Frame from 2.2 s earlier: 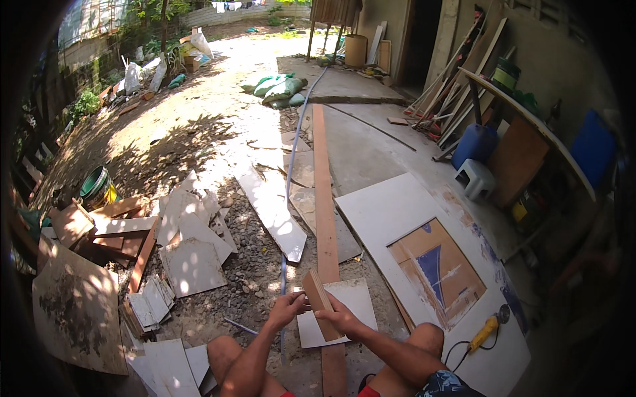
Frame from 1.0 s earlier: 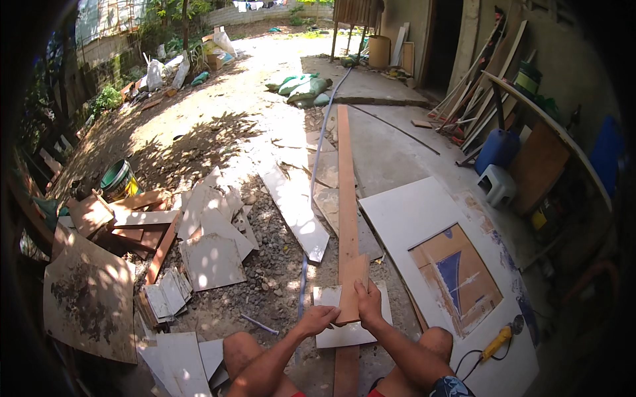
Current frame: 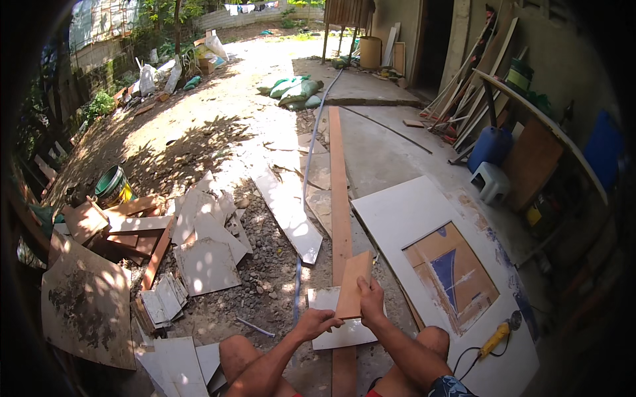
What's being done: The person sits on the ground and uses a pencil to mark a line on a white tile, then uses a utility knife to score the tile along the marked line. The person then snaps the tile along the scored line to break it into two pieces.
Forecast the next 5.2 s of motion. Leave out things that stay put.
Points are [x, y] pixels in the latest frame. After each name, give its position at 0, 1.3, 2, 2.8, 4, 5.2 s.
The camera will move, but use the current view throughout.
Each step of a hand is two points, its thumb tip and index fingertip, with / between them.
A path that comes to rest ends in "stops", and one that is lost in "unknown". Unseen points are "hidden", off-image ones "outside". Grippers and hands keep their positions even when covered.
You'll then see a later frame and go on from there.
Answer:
small rectangular brown plywood piece: [354, 284] [343, 288] [342, 289] [343, 290] [340, 290] [337, 288]
left hand: [341, 321]/[338, 322] [318, 310]/[319, 302] [319, 313]/[320, 305] [320, 315]/[320, 307] [318, 318]/[318, 309] [315, 311]/[310, 309]
right hand: [360, 278]/[355, 276] [358, 280]/[353, 286] [359, 282]/[354, 286] [359, 282]/[354, 286] [355, 283]/[351, 285] [346, 279]/[348, 279]

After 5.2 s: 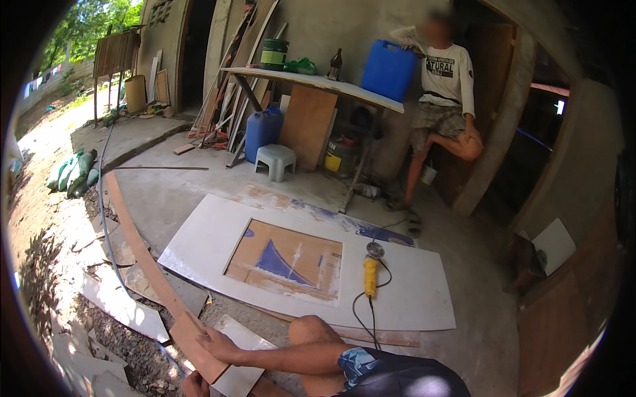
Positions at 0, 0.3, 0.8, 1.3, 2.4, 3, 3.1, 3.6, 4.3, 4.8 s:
small rectangular brown plywood piece: [197, 346] [195, 359] [185, 364] [185, 369] [186, 368] [173, 368] [178, 363] [175, 362] [173, 365] [171, 366]
left hand: [205, 376]/[202, 377] [193, 372]/[200, 371] [183, 368]/[195, 365] [186, 368]/[187, 361] [182, 370]/[184, 361] [165, 372]/[174, 363] [174, 369]/[183, 362] [177, 372]/[186, 362] [176, 373]/[179, 368] [174, 373]/[174, 366]
right hand: [194, 336]/[199, 333] [196, 350]/[201, 342] [198, 378]/[185, 356] [199, 383]/[182, 359] [195, 387]/[192, 359] [192, 389]/[183, 361] [195, 384]/[189, 359] [196, 388]/[188, 362] [197, 390]/[186, 368] [197, 392]/[184, 367]

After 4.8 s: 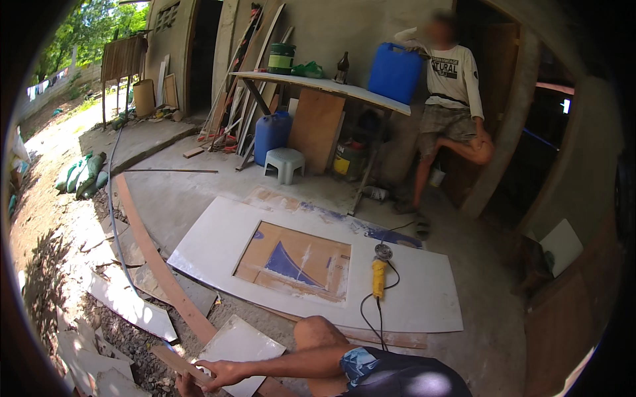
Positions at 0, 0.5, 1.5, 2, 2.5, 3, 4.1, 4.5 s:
small rectangular brown plywood piece: [180, 364] [201, 355] [224, 317] [242, 292] [253, 290] [252, 288] [250, 292] [229, 307]
left hand: [183, 371]/[182, 364] [189, 371]/[194, 366] [227, 376]/[206, 378] [250, 334]/[227, 332] [185, 385]/outside [275, 314]/[253, 302] [293, 364]/[274, 358] [229, 373]/[242, 380]
right hand: [205, 390]/[194, 365] [208, 358]/[208, 343] [233, 301]/[236, 299] [255, 279]/[254, 279] [268, 277]/[267, 276] [268, 274]/[266, 275] [262, 277]/[263, 277] [236, 293]/[238, 292]

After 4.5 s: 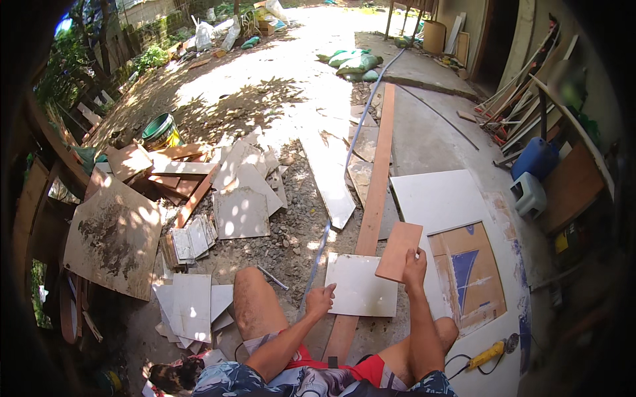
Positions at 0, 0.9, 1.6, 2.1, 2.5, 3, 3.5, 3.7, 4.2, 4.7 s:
small rectangular brown plywood piece: [399, 252] [329, 286] [341, 295] stops
left hand: [335, 285]/[333, 297] [307, 274]/[307, 292] [286, 268]/[315, 267] [276, 255]/[280, 257] [284, 254]/[288, 256] [298, 265]/[297, 267] [341, 301]/[313, 282] stops
right hand: [411, 248]/[412, 248] [333, 285]/[346, 281] [290, 275]/[292, 267] [231, 61]/[243, 27] [279, 20]/outside [503, 80]/[516, 61] [289, 43]/[302, 6] [289, 37]/[300, 3] [247, 38]/[265, 1] [280, 18]/outside

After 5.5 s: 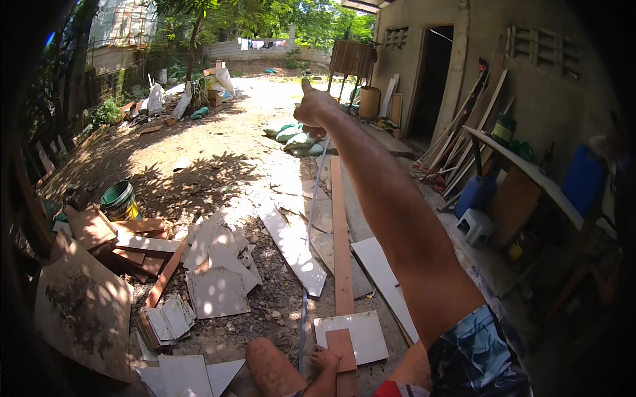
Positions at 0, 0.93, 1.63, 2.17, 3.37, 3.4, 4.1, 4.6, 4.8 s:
right hand: [305, 114]/[308, 83] outside unknown

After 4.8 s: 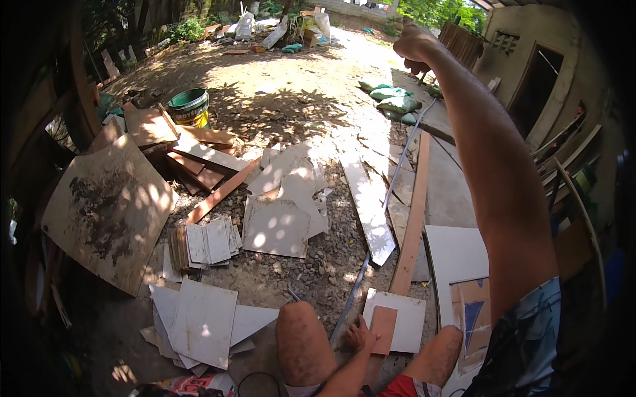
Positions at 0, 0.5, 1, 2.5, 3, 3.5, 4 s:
left hand: [380, 335]/[360, 316] [380, 334]/[360, 315] [380, 335]/[360, 315] [372, 330]/[349, 313] [368, 332]/[353, 318] [369, 331]/[357, 323] [344, 324]/[338, 318]
right hand: [407, 48]/[408, 20] [411, 39]/[415, 40] [413, 42]/[413, 12] [494, 261]/[470, 201] unknown

